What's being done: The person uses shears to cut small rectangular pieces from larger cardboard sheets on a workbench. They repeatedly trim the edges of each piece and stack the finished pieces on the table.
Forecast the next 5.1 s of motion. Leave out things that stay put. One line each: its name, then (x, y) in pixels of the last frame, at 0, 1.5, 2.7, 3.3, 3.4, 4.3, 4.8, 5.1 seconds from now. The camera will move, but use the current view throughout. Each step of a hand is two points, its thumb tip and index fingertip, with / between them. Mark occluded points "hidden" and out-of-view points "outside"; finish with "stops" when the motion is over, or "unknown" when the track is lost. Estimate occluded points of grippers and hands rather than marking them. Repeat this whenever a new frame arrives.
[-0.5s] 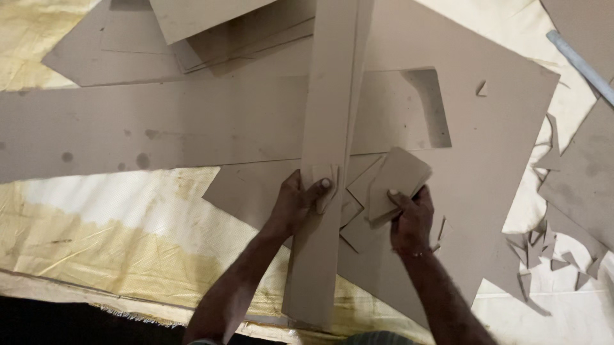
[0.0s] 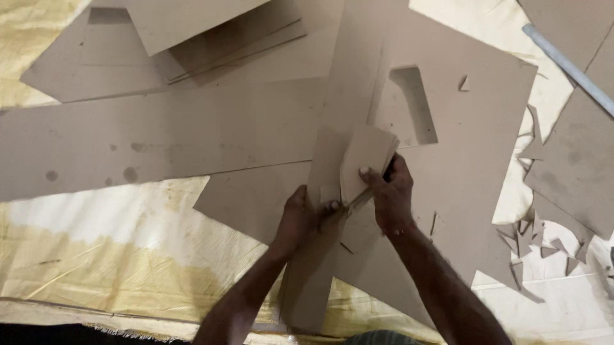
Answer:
stack of long cardboard strips: (343, 144) (347, 128) (364, 157) (369, 159) (369, 154) (282, 191) (294, 194) (310, 178)
stack of small cardboard pieces: (366, 165) (341, 176) (367, 186) (366, 192) (365, 192) (287, 197) (290, 203) (290, 198)
stack of wide cardboard rectangles: (216, 21) (216, 21) (216, 21) (257, 10) (258, 6) (283, 198) (263, 189) (328, 188)
left hand: (336, 202)/(325, 195) (316, 173)/(319, 187) (187, 62)/(192, 70) (214, 32)/(210, 56) (214, 29)/(207, 51) (231, 300)/(249, 290) (208, 268)/(223, 265) (346, 290)/(335, 278)
right hand: (365, 169)/(377, 151) (340, 180)/(339, 182) (366, 190)/(363, 194) (363, 193)/(360, 194) (363, 194)/(361, 197) (276, 188)/(278, 192) (302, 205)/(312, 211) (550, 264)/(579, 257)

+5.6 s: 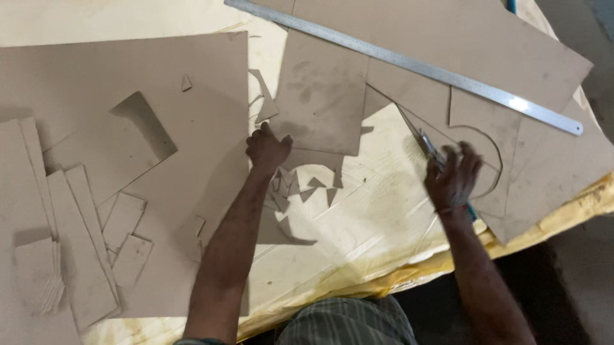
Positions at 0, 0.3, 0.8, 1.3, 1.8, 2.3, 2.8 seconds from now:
stained cardboard sheet: (321, 91) (330, 90) (307, 77) (309, 99) (316, 115) (277, 145) (294, 154)
curved cardboard offcut: (283, 192) (283, 192) (298, 184) (360, 228) (358, 231) (406, 303) (410, 311)
small triangular cardboard scraps: (299, 189) (299, 189) (309, 194) (398, 229) (407, 232) (400, 239) (400, 239)
left hand: (293, 136)/(263, 119) (308, 107)/(302, 99) (240, 84)/(249, 91) (251, 121)/(257, 122) (267, 151)/(269, 152) (222, 189)/(222, 179) (258, 255)/(252, 220)
right hand: (428, 159)/(444, 146) (343, 170)/(366, 136) (246, 220)/(241, 181) (364, 303)/(365, 273) (343, 290)/(373, 258) outside (423, 318)/(455, 311)

